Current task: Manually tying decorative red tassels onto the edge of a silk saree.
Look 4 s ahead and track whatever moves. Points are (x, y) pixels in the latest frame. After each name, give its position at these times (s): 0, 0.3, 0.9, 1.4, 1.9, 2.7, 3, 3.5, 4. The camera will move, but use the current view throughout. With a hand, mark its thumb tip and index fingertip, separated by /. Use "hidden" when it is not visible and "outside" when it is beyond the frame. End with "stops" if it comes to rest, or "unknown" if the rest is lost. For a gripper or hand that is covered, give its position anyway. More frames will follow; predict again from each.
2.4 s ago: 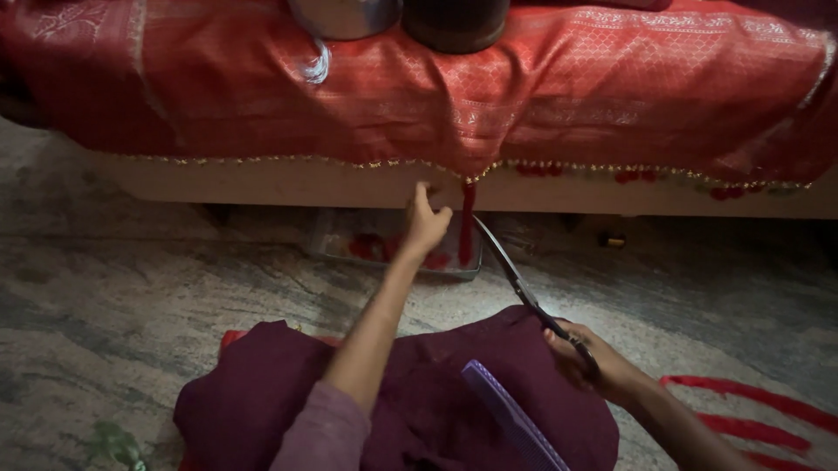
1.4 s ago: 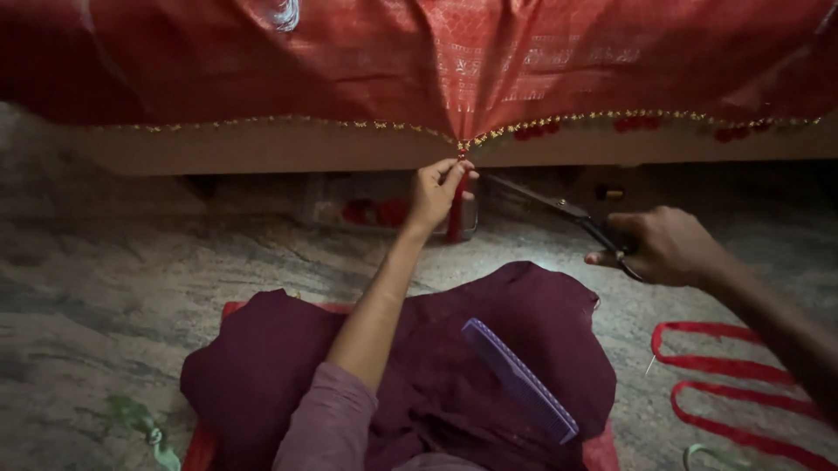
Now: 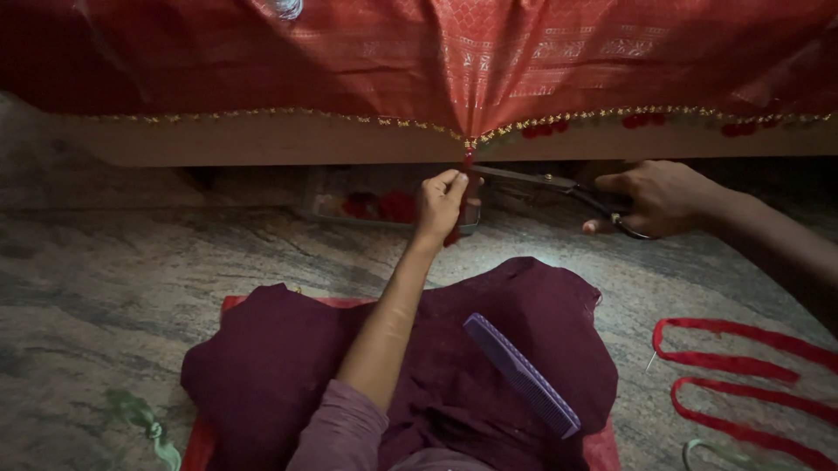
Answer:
large metal scissors: (566, 187) (568, 186) (563, 195) (481, 433) (455, 436) (455, 436) (455, 436) hidden hidden
short red thread bundle with needle: (458, 209) (462, 213) (460, 213) (455, 214) (469, 234) (520, 293) stops
left hand: (465, 174)/(478, 179) (466, 175)/(480, 178) (463, 173)/(473, 180) (450, 179)/(464, 181) (442, 175)/(459, 175) (391, 194)/(387, 191) (389, 193)/(388, 194) (456, 128)/(476, 132) (475, 147)/(479, 149)
right hand: (598, 223)/(608, 198) (599, 225)/(609, 197) (588, 238)/(603, 222) (558, 436)/(563, 429) (466, 287)/(479, 253) (550, 353)/(559, 347) (550, 348)/(561, 344) (555, 342)/(564, 340) (552, 341)/(561, 339)

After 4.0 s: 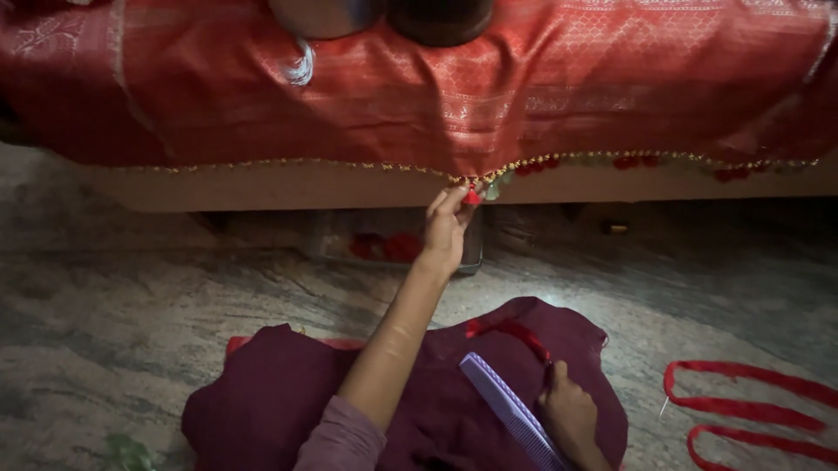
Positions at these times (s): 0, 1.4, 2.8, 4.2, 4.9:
left hand: (461, 188)/(465, 189) (451, 184)/(460, 180) (487, 189)/(486, 187) (449, 185)/(454, 182) (447, 190)/(448, 190)

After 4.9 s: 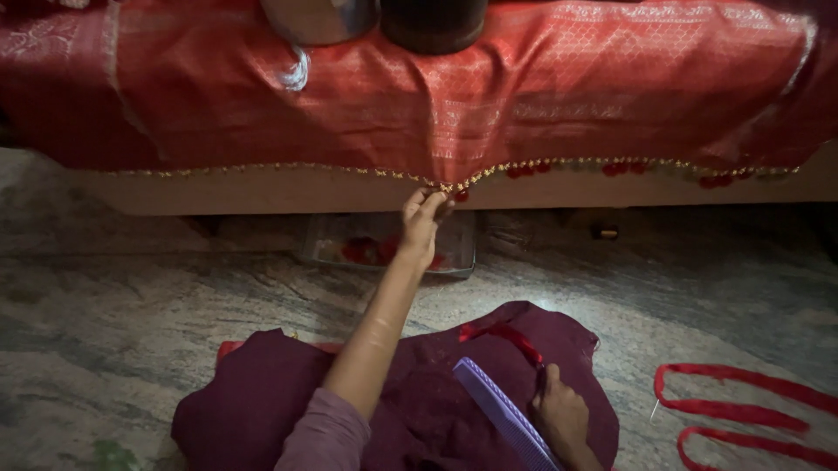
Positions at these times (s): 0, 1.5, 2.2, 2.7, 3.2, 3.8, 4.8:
short red thread bundle with needle: (505, 334) (505, 334) (489, 314) (456, 267) (454, 245) (451, 240) (456, 230)
right hand: (542, 385)/(549, 380) (545, 372)/(550, 377) (506, 314)/(504, 303) (470, 241)/(470, 237) (459, 208)/(461, 199) (458, 203)/(460, 194) (466, 190)/(459, 182)

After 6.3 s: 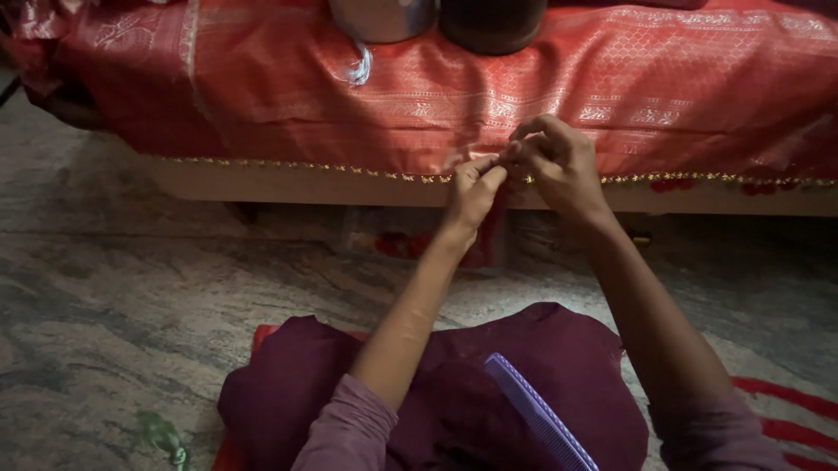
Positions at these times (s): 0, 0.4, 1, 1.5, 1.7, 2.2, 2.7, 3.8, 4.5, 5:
short red thread bundle with needle: (495, 222) (498, 212) (538, 106) (544, 113) (559, 166) (500, 257) (490, 240) (493, 234) (511, 247) (535, 244)
left hand: (504, 166)/(522, 163) (498, 172)/(514, 180) (498, 164)/(521, 180) (502, 190)/(510, 172) (497, 187)/(495, 171) (495, 201)/(486, 202) (490, 205)/(478, 209) (488, 207)/(485, 208) (486, 197)/(510, 204) (500, 204)/(512, 205)
right hand: (520, 145)/(516, 141) (547, 99)/(539, 94) unknown

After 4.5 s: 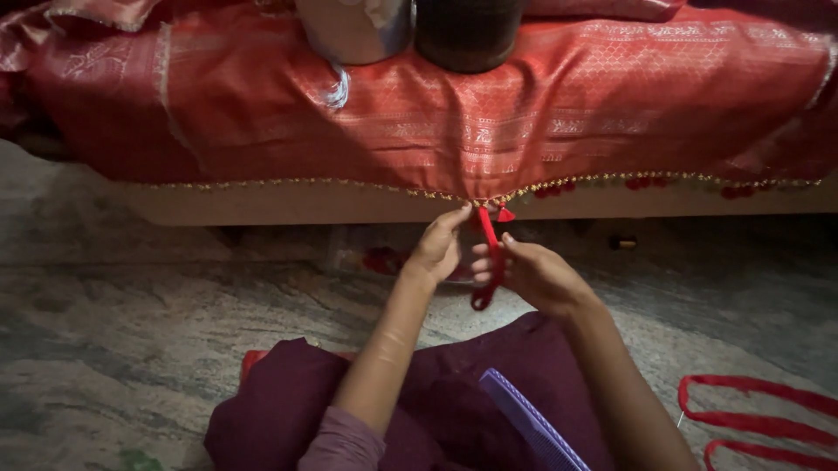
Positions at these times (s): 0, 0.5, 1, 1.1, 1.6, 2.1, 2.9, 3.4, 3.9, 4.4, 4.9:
short red thread bundle with needle: (494, 255) (517, 251) (497, 254) (489, 255) (484, 236) (485, 241) (485, 236) (481, 249) (489, 216) (486, 238) (481, 234)
left hand: (466, 206)/(490, 212) (481, 212)/(494, 213) (481, 220)/(486, 215) (482, 218)/(494, 214) (480, 219)/(494, 218) (481, 222)/(493, 224) (463, 208)/(467, 207) (486, 192)/(497, 196) stops
right hand: (507, 235)/(477, 249) (531, 245)/(501, 260) (503, 282)/(488, 293) (490, 286)/(477, 297) (501, 227)/(496, 214) (495, 209)/(495, 210) (486, 203)/(475, 209) (490, 208)/(478, 213) (514, 201)/(515, 193) (498, 200)/(504, 196) (536, 305)/(540, 306)

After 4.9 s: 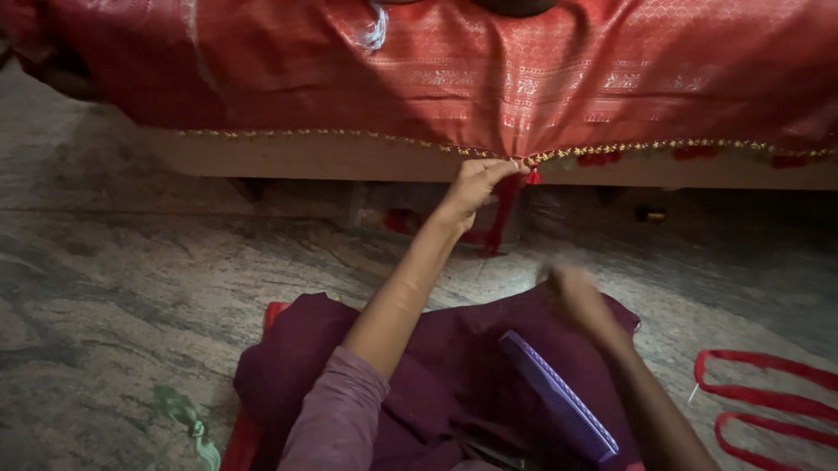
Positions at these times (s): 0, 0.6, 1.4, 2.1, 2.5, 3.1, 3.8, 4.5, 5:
purple plastic comb: (559, 396) (598, 204) (594, 198) (592, 252) (602, 221) (587, 251) (526, 408) stops
short red thread bundle with needle: (503, 212) (505, 195) (507, 202) (502, 213) (496, 214) (504, 219) (509, 235) (511, 232) (551, 230)
left hand: (515, 166)/(525, 172) (510, 161)/(520, 168) (509, 164)/(520, 170) (513, 168)/(522, 172) (516, 172)/(521, 172) (513, 172)/(525, 181) (517, 197)/(524, 200) (496, 172)/(529, 187) (510, 187)/(526, 187)
right hand: (554, 288)/(557, 288) (574, 208)/(562, 199) (572, 197)/(563, 188) (578, 228)/(568, 216) (575, 199)/(555, 196) (572, 238)/(557, 238) (535, 190)/(525, 185) (527, 201)/(503, 210) (570, 214)/(535, 238)

